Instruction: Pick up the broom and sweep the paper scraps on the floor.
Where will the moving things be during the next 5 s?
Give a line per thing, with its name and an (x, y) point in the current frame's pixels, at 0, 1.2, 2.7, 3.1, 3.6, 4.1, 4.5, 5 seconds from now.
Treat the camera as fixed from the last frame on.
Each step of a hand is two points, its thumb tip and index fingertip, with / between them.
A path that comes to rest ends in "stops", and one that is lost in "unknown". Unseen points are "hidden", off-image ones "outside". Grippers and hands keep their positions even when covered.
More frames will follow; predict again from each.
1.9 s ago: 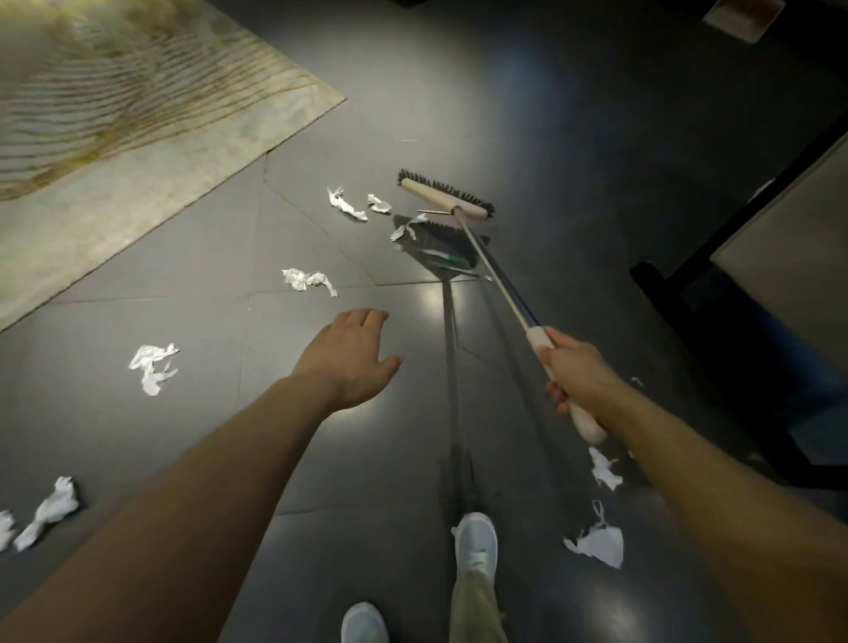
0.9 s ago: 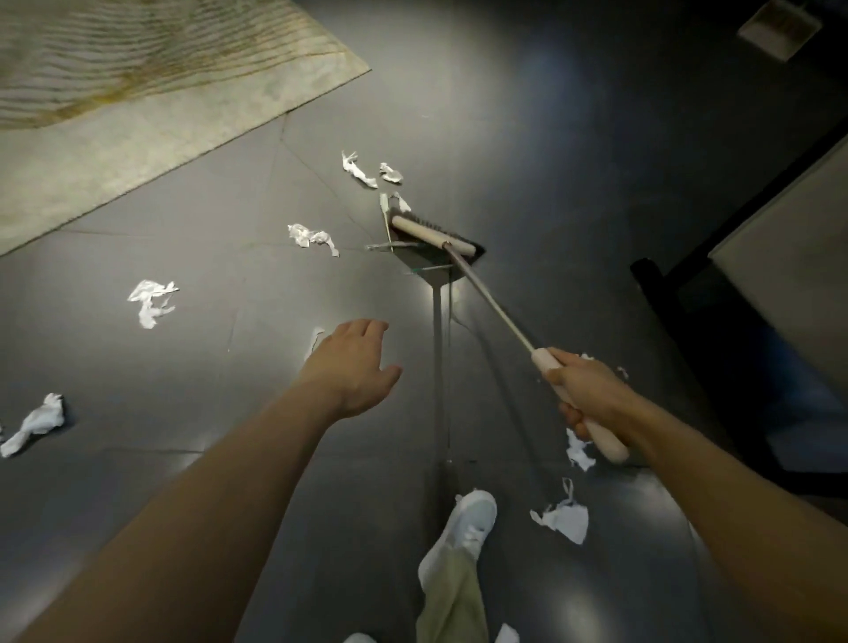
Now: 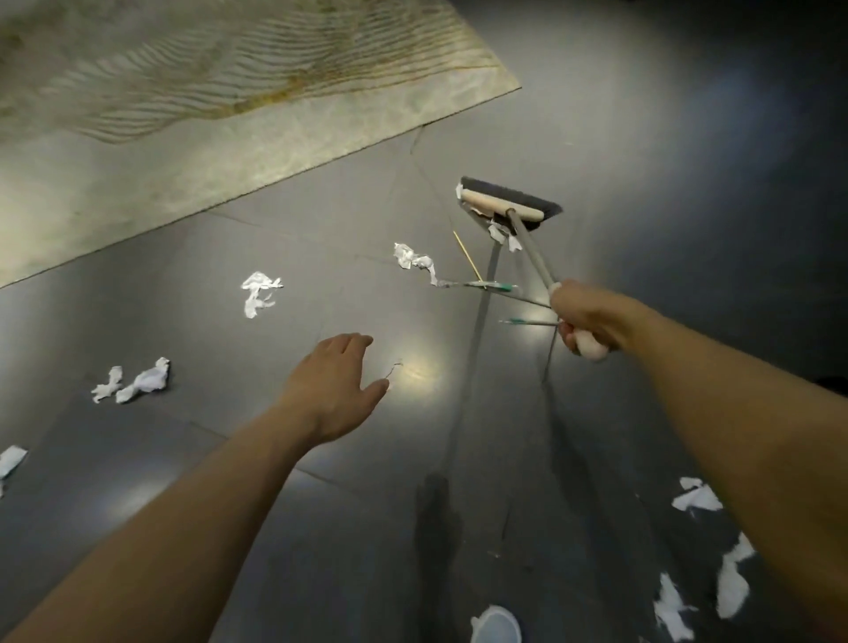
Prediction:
broom with metal handle: (534, 257) (496, 511) (520, 413) (497, 395) (541, 389) (606, 328) (529, 392) (489, 409)
long crumpled white tissue: (462, 196) (436, 226) stops
thin twisted paper scrap: (504, 236) (504, 236) (486, 297) stops
thin wooden stick: (468, 257) (405, 353) hidden hidden (440, 263) (514, 251) (428, 267) (452, 293)
left hand: (390, 370)/(372, 324) outside/(269, 574) (318, 550)/(304, 478) (337, 538)/(323, 470) (340, 522)/(326, 457) (338, 480)/(322, 421) (316, 520)/(302, 451) (248, 563)/(240, 476)
right hand: (564, 297)/(553, 304) outside/(548, 582) (560, 523)/(553, 480) (552, 503)/(544, 448) (601, 495)/(592, 458) (644, 389)/(632, 383) (589, 468)/(572, 458) (534, 545)/(543, 474)

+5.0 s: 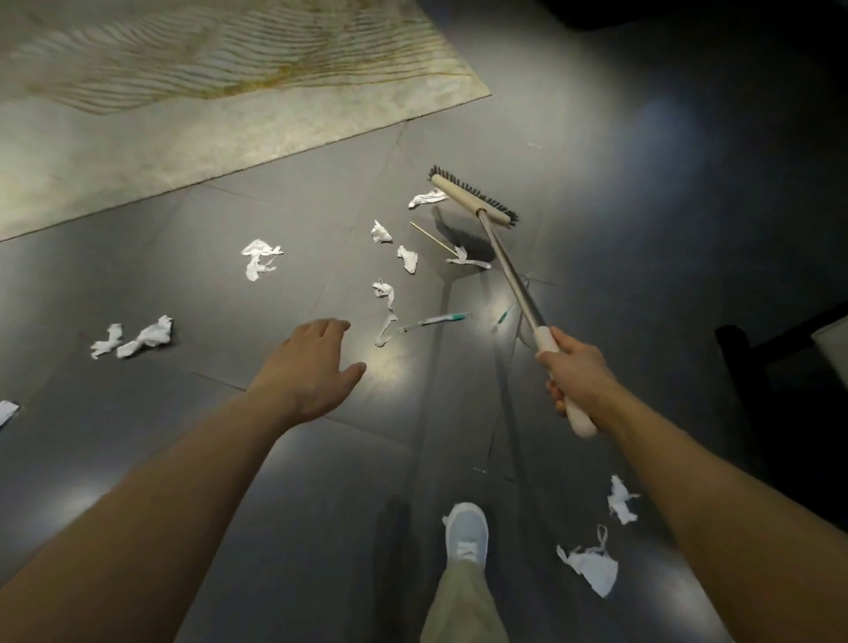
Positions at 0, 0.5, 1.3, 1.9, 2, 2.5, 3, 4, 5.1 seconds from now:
broom with metal handle: (511, 277) (487, 177) (470, 376) (498, 375) (483, 347) (438, 382) outside (599, 484) outside
long crumpled white tissue: (427, 199) (427, 199) (417, 277) (391, 364) (391, 364) (391, 364) hidden hidden hidden
thin twisted paper scrap: (468, 261) (468, 261) (476, 277) (473, 326) stops
small white tissue wad: (380, 233) (380, 233) (355, 287) (346, 338) (346, 338) (345, 374) hidden hidden hidden
curled white tissue strip: (384, 293) (384, 293) (384, 293) (384, 293) (384, 293) (384, 293) (355, 591) (423, 571) outside
green and white toothbrush: (439, 320) (439, 320) (439, 320) (439, 320) (439, 320) (439, 320) (470, 424) (484, 566) outside
left hand: (367, 357)/(349, 313) (370, 270)/(350, 244) (340, 443)/(324, 391) (360, 505)/(343, 444) (348, 492)/(330, 434) (298, 520)/(277, 461) outside outside/(341, 620) outside
right hand: (544, 356)/(546, 322) (513, 206)/(503, 207) (518, 442)/(508, 408) (567, 444)/(548, 405) (539, 399)/(523, 374) (484, 426)/(473, 411) outside (626, 543)/(613, 530) outside

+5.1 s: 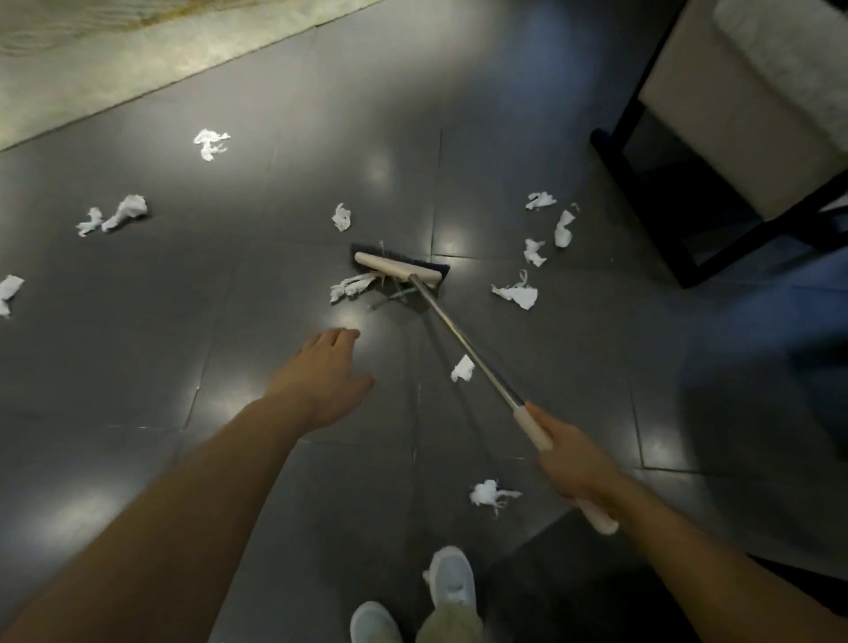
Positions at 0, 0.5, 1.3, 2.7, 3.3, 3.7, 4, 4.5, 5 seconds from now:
broom with metal handle: (473, 355) (479, 206) (493, 277) (607, 228) (560, 394) (568, 443) (601, 402) (541, 305) (468, 420)
curled white tissue strip: (351, 286) (397, 251) (412, 255) hidden hidden hidden hidden hidden hidden
green and white toothbrush: (395, 296) (440, 260) (451, 266) (421, 318) stops
green and white toothbrush: (425, 129) (425, 129) (387, 289) (401, 332) stops
wide white tissue with tails: (518, 294) (518, 294) (518, 294) (518, 294) (507, 304) (502, 325) (502, 325) (502, 325) (499, 339)
oblong white tissue scrap: (564, 229) (564, 229) (564, 229) (564, 229) (564, 229) (564, 229) (543, 291) (504, 220) hidden
ragged white tissue scrap: (541, 200) (541, 200) (541, 200) (536, 204) (512, 267) (485, 286) (485, 286) (485, 286) hidden
left hand: (372, 368)/(357, 321) (407, 314)/(382, 279) (444, 314)/(415, 275) (487, 230)/(475, 204) (457, 403)/(456, 356) (427, 471)/(429, 416) (396, 417)/(404, 364) (374, 304)/(382, 271) (359, 419)/(371, 368)
right hand: (543, 451)/(526, 395) (526, 273)/(507, 235) (570, 327)/(530, 297) (620, 276)/(623, 269) (574, 479)/(586, 438) (584, 548)/(587, 511) (608, 471)/(603, 463) (543, 359)/(542, 360) (474, 512)/(492, 470)

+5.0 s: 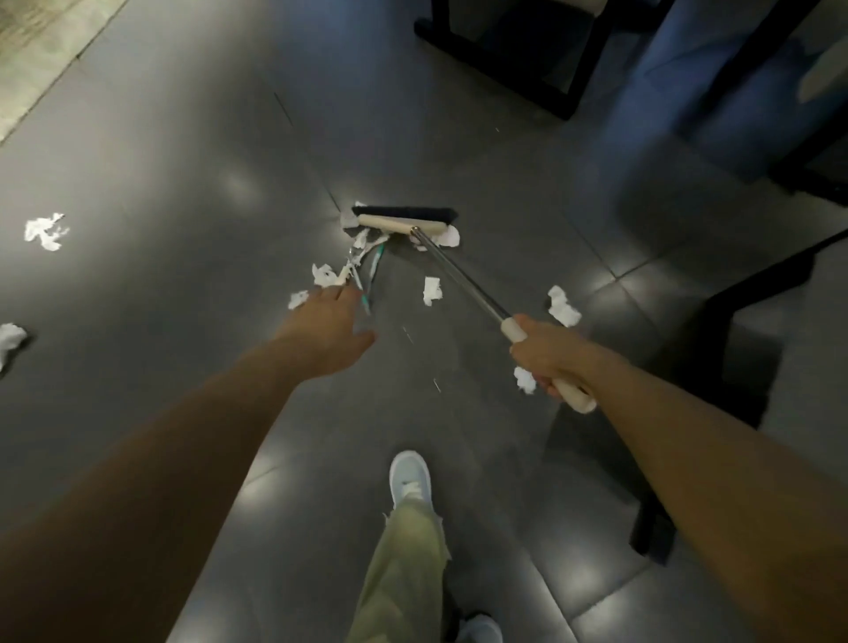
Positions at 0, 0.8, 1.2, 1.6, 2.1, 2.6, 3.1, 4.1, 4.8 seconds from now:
broom with metal handle: (466, 282) (422, 349) (405, 408) outside (540, 607) (631, 545) outside (454, 491) outside
green and white toothbrush: (375, 262) (375, 262) (375, 262) (349, 405) (356, 411) stops
green and white toothbrush: (359, 288) (359, 288) (359, 288) (368, 407) (367, 421) stops
small folded white paper scrap: (432, 290) (432, 290) (432, 290) (417, 367) (408, 376) (408, 376) (408, 376) (408, 376) hidden
bent white paper scrap: (563, 306) (563, 306) (563, 306) (563, 306) (563, 306) (560, 333) (462, 494) (421, 551) outside
frayed white tissue wad: (525, 381) (525, 381) (525, 381) (525, 381) (525, 381) (525, 381) (485, 440) stops
left hand: (376, 330)/(357, 287) (319, 516)/(298, 453) (285, 587)/(261, 518) outside outside outside outside outside outside
right hand: (517, 347)/(511, 312) (462, 382)/(455, 387) (463, 467)/(452, 428) outside outside (665, 619)/(661, 597) outside (481, 548)/(485, 521) outside

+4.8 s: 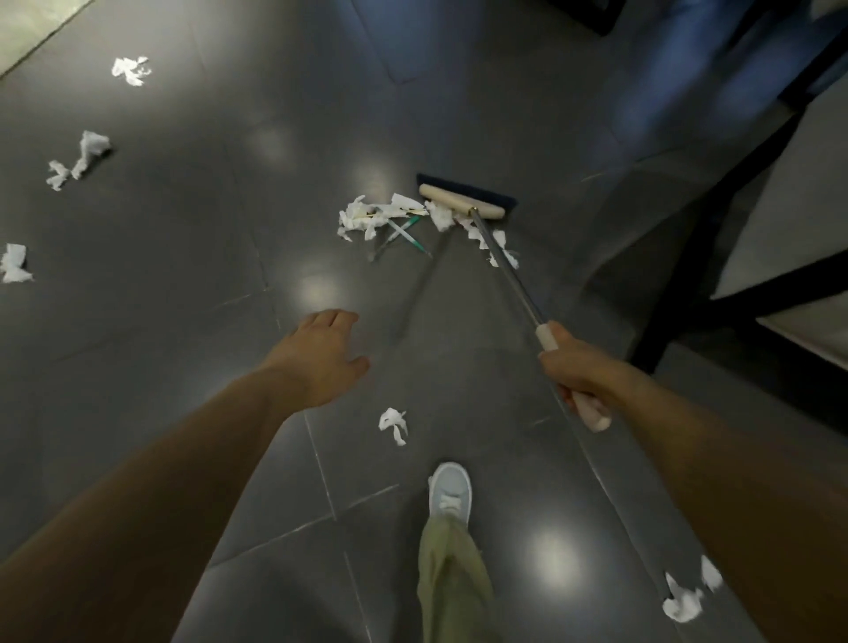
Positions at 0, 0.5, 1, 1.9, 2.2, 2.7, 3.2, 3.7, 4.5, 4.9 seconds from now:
broom with metal handle: (511, 276) (504, 481) (483, 280) (534, 416) outside outside (831, 570) outside outside (837, 529)
green and white toothbrush: (395, 235) (320, 295) (344, 310) hidden hidden hidden hidden hidden hidden hidden
green and white toothbrush: (408, 237) (343, 310) (372, 320) hidden hidden hidden hidden hidden hidden hidden
left hand: (371, 352)/(356, 305) (386, 576)/(361, 498) (367, 514)/(327, 454) outside/(394, 606) outside outside outside outside outside outside
right hand: (548, 361)/(545, 320) (569, 632)/(559, 564) (549, 350)/(519, 330) (619, 473)/(576, 433) outside outside outside outside outside outside

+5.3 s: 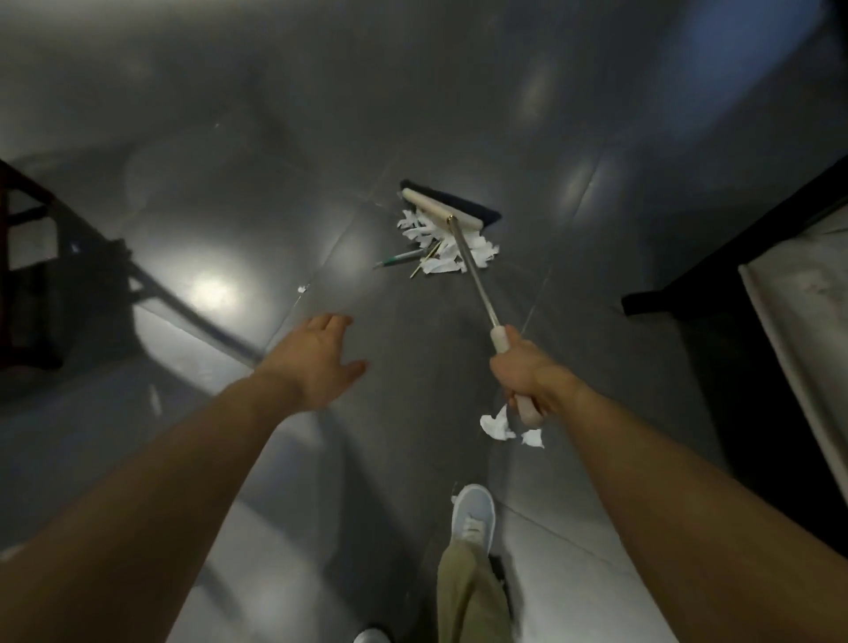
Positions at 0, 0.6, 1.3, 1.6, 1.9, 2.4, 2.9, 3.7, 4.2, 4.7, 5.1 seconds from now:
broom with metal handle: (477, 281) (464, 464) (404, 428) (496, 499) (562, 640) (563, 468) (568, 595) outside outside (489, 633) outside
left hand: (369, 355)/(351, 308) (332, 539)/(312, 465) outside/(272, 584) outside outside outside outside outside outside outside outside
right hand: (504, 361)/(497, 335) (530, 600)/(522, 548) (487, 471)/(471, 444) (575, 554)/(561, 530) outside (612, 543)/(604, 488) outside outside outside outside outside

